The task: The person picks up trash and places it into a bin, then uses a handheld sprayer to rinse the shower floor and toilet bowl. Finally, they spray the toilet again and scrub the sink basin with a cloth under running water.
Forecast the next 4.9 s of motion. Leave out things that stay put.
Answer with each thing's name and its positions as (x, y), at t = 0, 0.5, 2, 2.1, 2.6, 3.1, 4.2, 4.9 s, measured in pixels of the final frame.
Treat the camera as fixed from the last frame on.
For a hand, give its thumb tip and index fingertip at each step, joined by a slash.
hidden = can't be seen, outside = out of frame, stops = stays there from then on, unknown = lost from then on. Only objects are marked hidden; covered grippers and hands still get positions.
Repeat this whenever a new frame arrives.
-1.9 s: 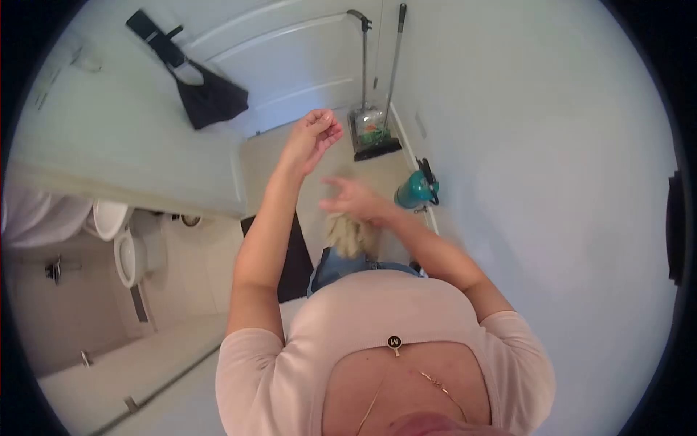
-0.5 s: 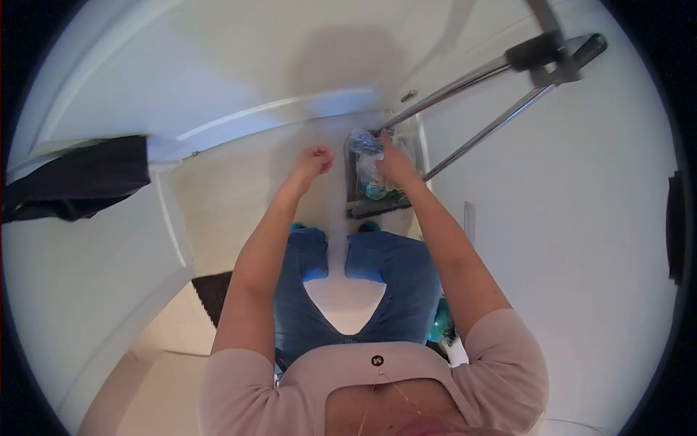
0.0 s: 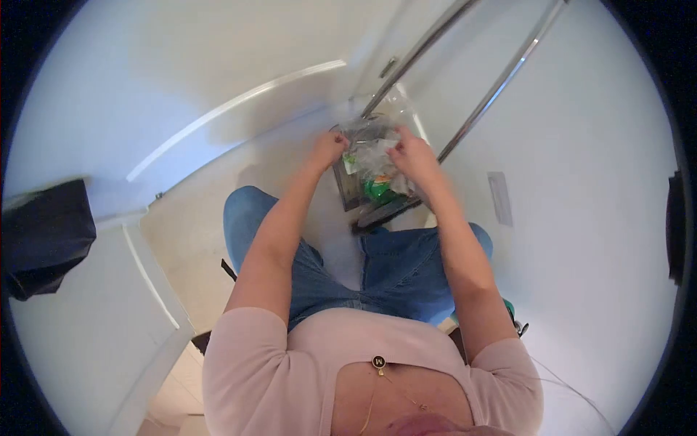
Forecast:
beige cloth: hidden (398, 194) (415, 205) (414, 204) (407, 203) (479, 387) hidden hidden
clear plastic bag: (375, 155) (379, 169) (391, 169) (395, 167) (371, 141) (371, 141) hidden hidden
left hand: (348, 143)/(345, 145) (347, 151)/(344, 153) (354, 129)/(354, 132) (355, 135)/(348, 131) (285, 139)/(290, 140) (76, 298)/(65, 244) unknown
right hand: (393, 151)/(395, 134) (403, 167)/(403, 163) (412, 183)/(413, 177) (412, 182)/(412, 173) (386, 186)/(385, 176) (425, 400)/(417, 331) unknown

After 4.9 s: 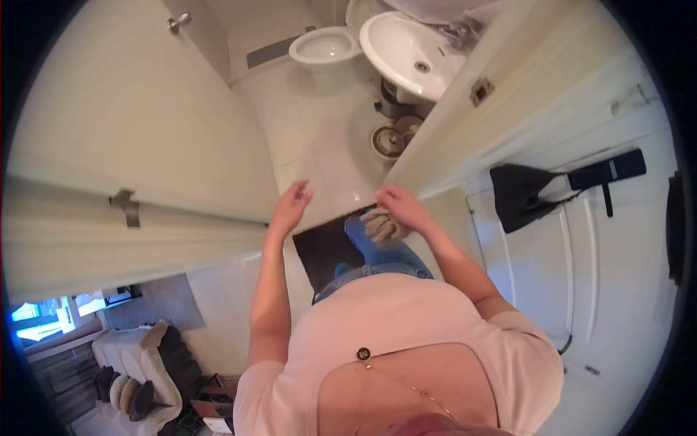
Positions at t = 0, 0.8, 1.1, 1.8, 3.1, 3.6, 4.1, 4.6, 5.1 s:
beige cloth: (381, 227) (271, 128) (258, 105) (269, 46) (267, 34) (279, 22) outside (389, 28) (389, 28)
left hand: (311, 193)/(305, 183) (267, 113)/(267, 110) (252, 88)/(252, 87) (265, 27)/(264, 30) (264, 16)/(262, 19) (277, 6)/(274, 10) outside outside (252, 5)/(251, 8)
right hand: (379, 194)/(381, 203) (366, 34)/(362, 43) (396, 26)/(391, 32) (325, 3)/(333, 7) (327, 29)/(331, 29) (302, 3)/outside outside outside outside

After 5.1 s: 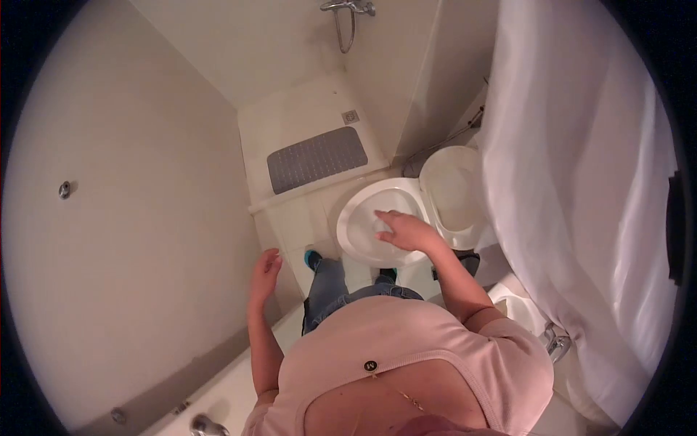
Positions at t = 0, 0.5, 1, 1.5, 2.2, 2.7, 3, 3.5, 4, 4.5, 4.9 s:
chrome handheld sprayer with hose: (477, 116) (477, 116) (477, 116) (477, 116) (491, 112) (370, 110) (312, 117) (273, 146) (252, 119) (260, 112) (298, 118)
left hand: (280, 259)/(278, 252) (218, 207)/(218, 205) (239, 136)/(244, 133) (234, 115)/(237, 115) (235, 144)/(233, 145) (268, 140)/(268, 141) (279, 130)/(287, 136) (264, 133)/(267, 143) (236, 143)/(235, 144) (247, 177)/(250, 180) (264, 181)/(265, 184)
right hand: (379, 236)/(379, 211) (292, 204)/(293, 192) (312, 131)/(321, 126) (456, 114)/(465, 121) (490, 102)/(498, 105) (363, 111)/(373, 103) (305, 125)/(314, 116) (269, 154)/(270, 150) (246, 122)/(252, 118) (253, 114)/(260, 108) (291, 120)/(298, 115)

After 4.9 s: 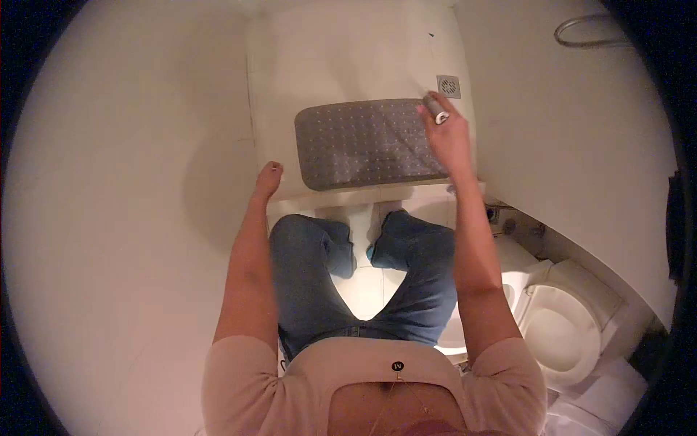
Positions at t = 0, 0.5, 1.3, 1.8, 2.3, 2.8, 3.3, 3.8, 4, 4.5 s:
gray rubber shower mat: (372, 143) (375, 140) (315, 118) (244, 109) (256, 118) (260, 124) (267, 126) (273, 124) stops
chrome handheld sprayer with hose: (436, 109) (506, 140) (461, 122) (386, 148) (367, 142) (370, 142) (373, 153) (394, 120) (411, 111) (409, 119)
left hand: (280, 167)/(278, 167) (304, 168)/(299, 171) (257, 85)/(247, 88) (180, 87)/(164, 85) (215, 123)/(208, 125) (213, 125)/(207, 122) (218, 127)/(208, 121) (224, 127)/(215, 122) (226, 126)/(216, 122) (231, 127)/(221, 121)
right hand: (418, 108)/(432, 96) (497, 126)/(502, 126) (448, 119)/(453, 122) (372, 152)/(372, 141) (359, 148)/(362, 143) (363, 146)/(369, 140) (371, 152)/(370, 145) (393, 124)/(400, 109) (411, 114)/(417, 105) (408, 121)/(410, 117)

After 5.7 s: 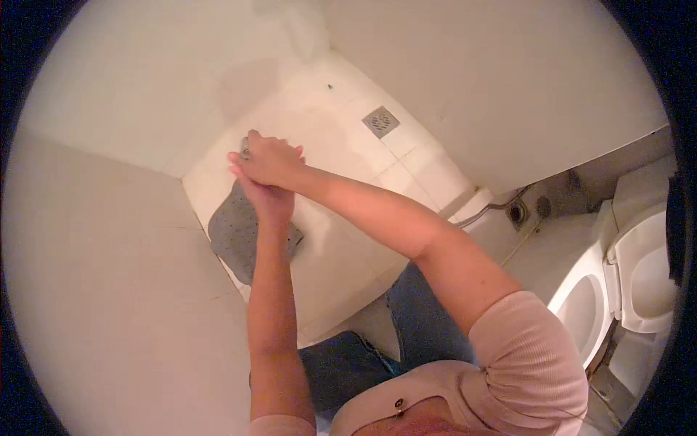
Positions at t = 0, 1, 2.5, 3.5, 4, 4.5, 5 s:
chrome handheld sprayer with hose: (246, 149) (288, 205) (217, 199) (228, 211) (209, 209) (185, 223) (203, 230)
small blue scrap of debris: (330, 86) (330, 86) (330, 86) (324, 120) (321, 138) hidden hidden
left hand: (232, 167)/(274, 140) (280, 205)/(292, 201) (204, 203)/(220, 192) (214, 211)/(231, 206) (198, 210)/(210, 204) (174, 231)/(185, 219) (185, 233)/(198, 225)
right hand: (238, 155)/(255, 146) (375, 174)/(380, 157) (384, 159)/(387, 153) (327, 105)/(325, 96) (334, 148)/(333, 145) (354, 131)/(351, 130) (602, 264)/(601, 269)

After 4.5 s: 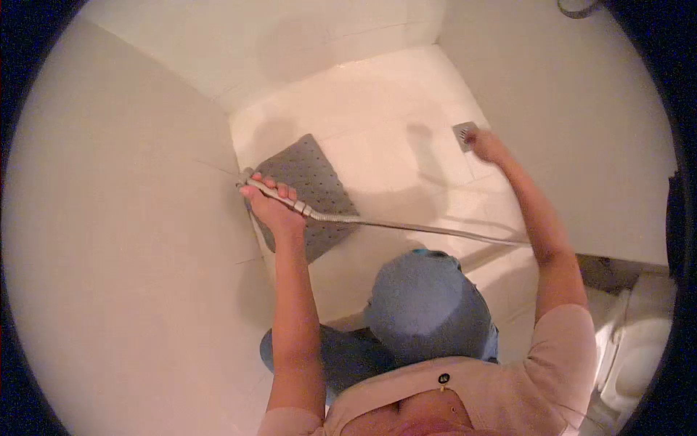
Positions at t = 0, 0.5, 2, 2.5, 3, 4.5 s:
chrome handheld sprayer with hose: (256, 184) (278, 199) (310, 177) (315, 170) (317, 171) (328, 173)
left hand: (238, 191)/(256, 179) (252, 197)/(274, 191) (293, 177)/(317, 169) (294, 170)/(320, 165) (300, 167)/(325, 163) (314, 166)/(335, 168)
right hand: (473, 143)/(468, 140) (641, 335)/(638, 338) unknown

